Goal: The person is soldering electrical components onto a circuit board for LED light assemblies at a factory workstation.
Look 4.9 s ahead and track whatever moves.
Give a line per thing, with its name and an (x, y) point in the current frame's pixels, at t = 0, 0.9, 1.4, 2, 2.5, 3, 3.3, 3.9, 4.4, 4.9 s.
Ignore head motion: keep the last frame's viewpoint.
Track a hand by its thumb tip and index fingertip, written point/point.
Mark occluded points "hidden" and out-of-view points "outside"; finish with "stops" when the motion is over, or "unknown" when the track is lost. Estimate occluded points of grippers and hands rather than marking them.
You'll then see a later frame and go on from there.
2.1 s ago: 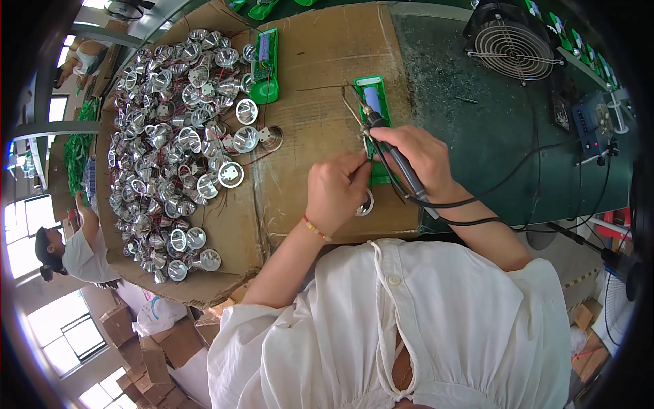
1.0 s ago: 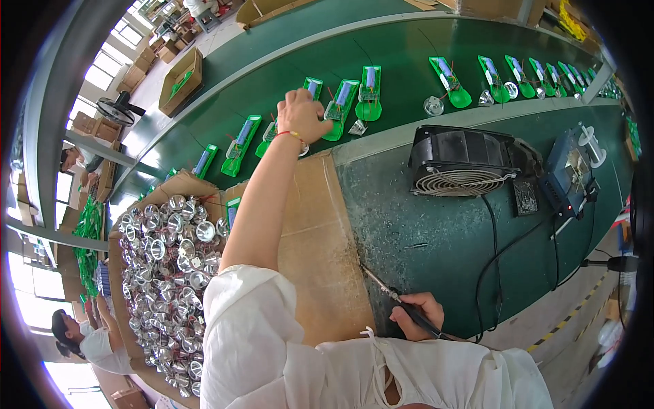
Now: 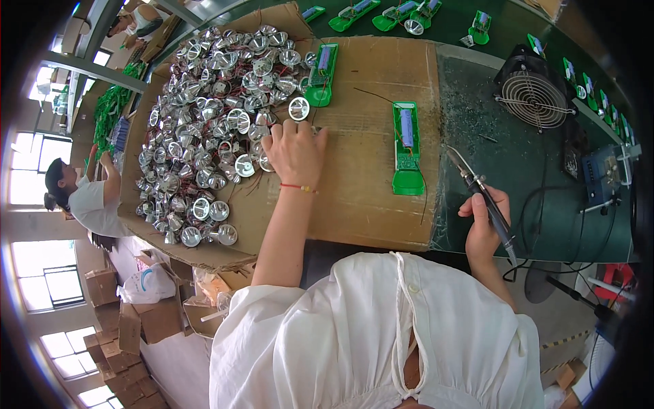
soldering iron with solder feeder: (488, 204) (479, 222) (474, 216) (473, 214) (475, 213) (471, 208) (469, 205) (473, 201) (491, 205) (497, 204)
silver LED reflector with wires: (315, 134) (378, 200) (381, 183) (382, 182) (383, 180) (381, 180) (382, 179) (382, 178) (387, 188) (392, 198)
left hand: (321, 132)/(306, 129) (387, 175)/(385, 174) (396, 171)/(389, 175) (397, 171)/(390, 177) (397, 170)/(392, 176) (397, 169)/(391, 176) (395, 171)/(391, 176) stops
right hand: (479, 193)/(482, 186) (462, 213)/(471, 204) (457, 206)/(465, 203) (458, 204)/(465, 202) (461, 203)/(469, 200) (457, 197)/(464, 195) (453, 193)/(459, 193) (458, 190)/(465, 188) (477, 190)/(481, 188) (482, 189)/(487, 186)

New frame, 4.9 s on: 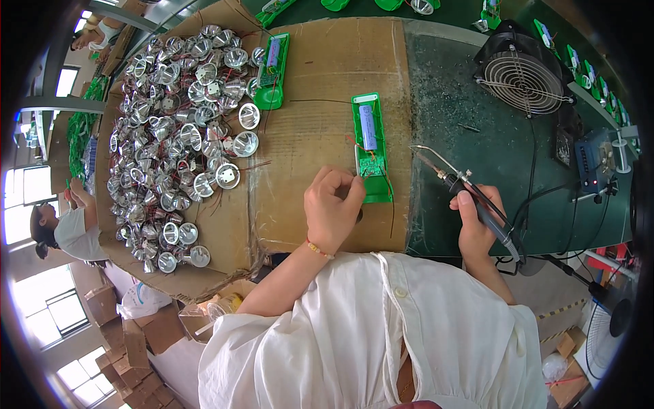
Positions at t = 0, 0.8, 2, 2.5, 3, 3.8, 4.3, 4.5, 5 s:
soldering iron with solder feeder: (478, 207) (480, 203) (474, 199) (484, 185) (487, 186) (488, 193) (487, 204) (452, 212) (456, 207)
green lamp housing with battery: (371, 148) (439, 48) (484, 11) stops
silver LED reflector with wires: (357, 214) (407, 98) (457, 14) stops
silver LED reflector with wires: (248, 116) (248, 116) (248, 116) (248, 116) (250, 118) (322, 182) hidden hidden hidden
silver LED reflector with wires: (245, 143) (245, 143) (245, 143) (245, 143) (253, 152) (266, 167) (263, 138) stops
left hand: (358, 179)/(352, 183) (402, 74)/(396, 80) (394, 13)/(388, 16) (336, 153)/(330, 155) (264, 122)/(241, 112) (310, 161)/(294, 177) (356, 163)/(353, 170) (368, 163)/(362, 166) (370, 165)/(365, 165)
right hand: (461, 192)/(467, 186) (458, 186)/(467, 185) (453, 180)/(460, 180) (473, 173)/(476, 171) (475, 172)/(475, 169) (475, 173)/(475, 169) (470, 187)/(476, 180) (435, 200)/(444, 196) (435, 193)/(442, 190)

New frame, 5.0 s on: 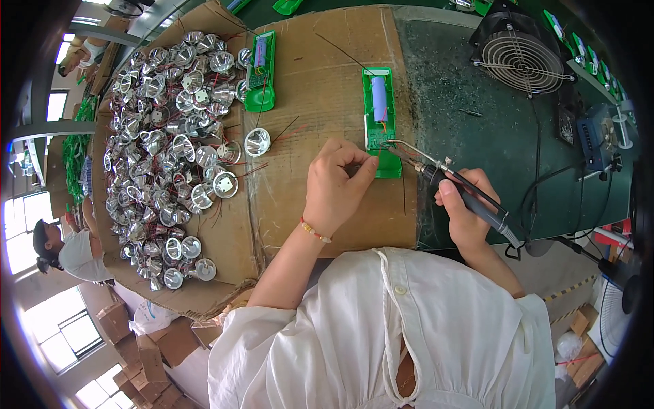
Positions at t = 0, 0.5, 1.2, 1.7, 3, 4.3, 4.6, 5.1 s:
soldering iron with solder feeder: (465, 196) (473, 202) (470, 200) (461, 188) (481, 178) (491, 190) (492, 213) (464, 214)
green lamp housing with battery: (381, 123) (381, 123) (381, 123) (381, 123) (363, 4) outside hidden hidden
silver LED reflector with wires: hidden hidden hidden hidden (344, 51) outside outside hidden
silver LED reflector with wires: (257, 142) (257, 142) (257, 142) (257, 142) hidden hidden (316, 174) hidden
left hand: (372, 160)/(367, 160) (371, 158)/(366, 161) (362, 167)/(359, 163) (372, 158)/(362, 162) (346, 32)/(346, 39) (290, 132)/(282, 124) (336, 158)/(328, 166) (375, 174)/(366, 181)
right hand: (442, 183)/(448, 180) (456, 186)/(462, 181) (451, 187)/(456, 182) (440, 175)/(447, 172) (463, 165)/(470, 162) (479, 171)/(480, 167) (478, 201)/(480, 193) (442, 204)/(450, 200)

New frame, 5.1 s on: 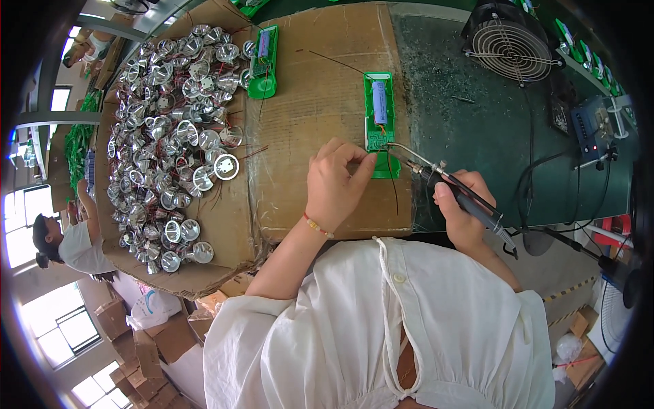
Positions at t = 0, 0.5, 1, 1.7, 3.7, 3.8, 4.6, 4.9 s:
soldering iron with solder feeder: (460, 194) (476, 194) (475, 196) (458, 192) (466, 197) (460, 196) (469, 194) (471, 196)
right hand: (437, 185)/(446, 181) (459, 179)/(464, 173) (458, 182)/(462, 176) (438, 184)/(446, 181) (445, 184)/(454, 181) (440, 186)/(448, 181) (451, 183)/(457, 179) (454, 183)/(459, 180)

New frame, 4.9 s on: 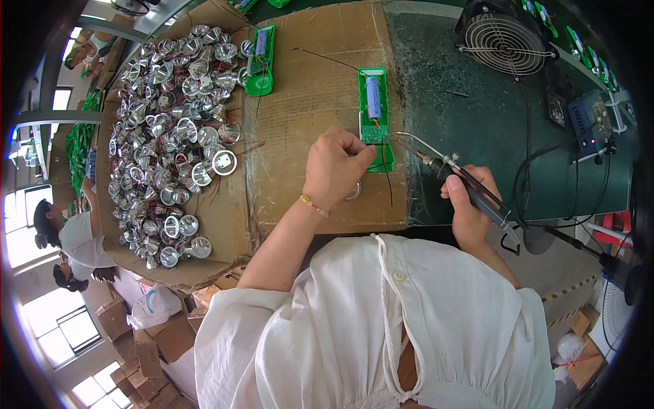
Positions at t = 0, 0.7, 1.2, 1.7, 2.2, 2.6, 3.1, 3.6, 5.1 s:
soldering iron with solder feeder: (467, 188) (469, 191) (450, 182) (456, 182) (473, 180) (473, 162) (465, 166) (474, 153) (441, 162)
green lamp housing with battery: (374, 120) (374, 120) (374, 120) (374, 120) (376, 117) (362, 16) outside outside hidden
silver LED reflector with wires: (353, 190) (352, 187) (351, 185) (352, 186) (353, 183) (356, 60) outside stops
left hand: (371, 150)/(361, 156) (370, 165)/(365, 162) (367, 146)/(359, 151) (366, 145)/(359, 153) (363, 142)/(353, 149) (344, 39)/(344, 44) outside (304, 131)/(294, 135) (351, 143)/(346, 150)
right hand: (450, 176)/(455, 173) (449, 179)/(456, 174) (430, 170)/(437, 167) (434, 165)/(439, 165) (452, 160)/(456, 159) (449, 146)/(456, 146) (442, 152)/(452, 148) (458, 134)/(460, 135) (414, 147)/(422, 149)

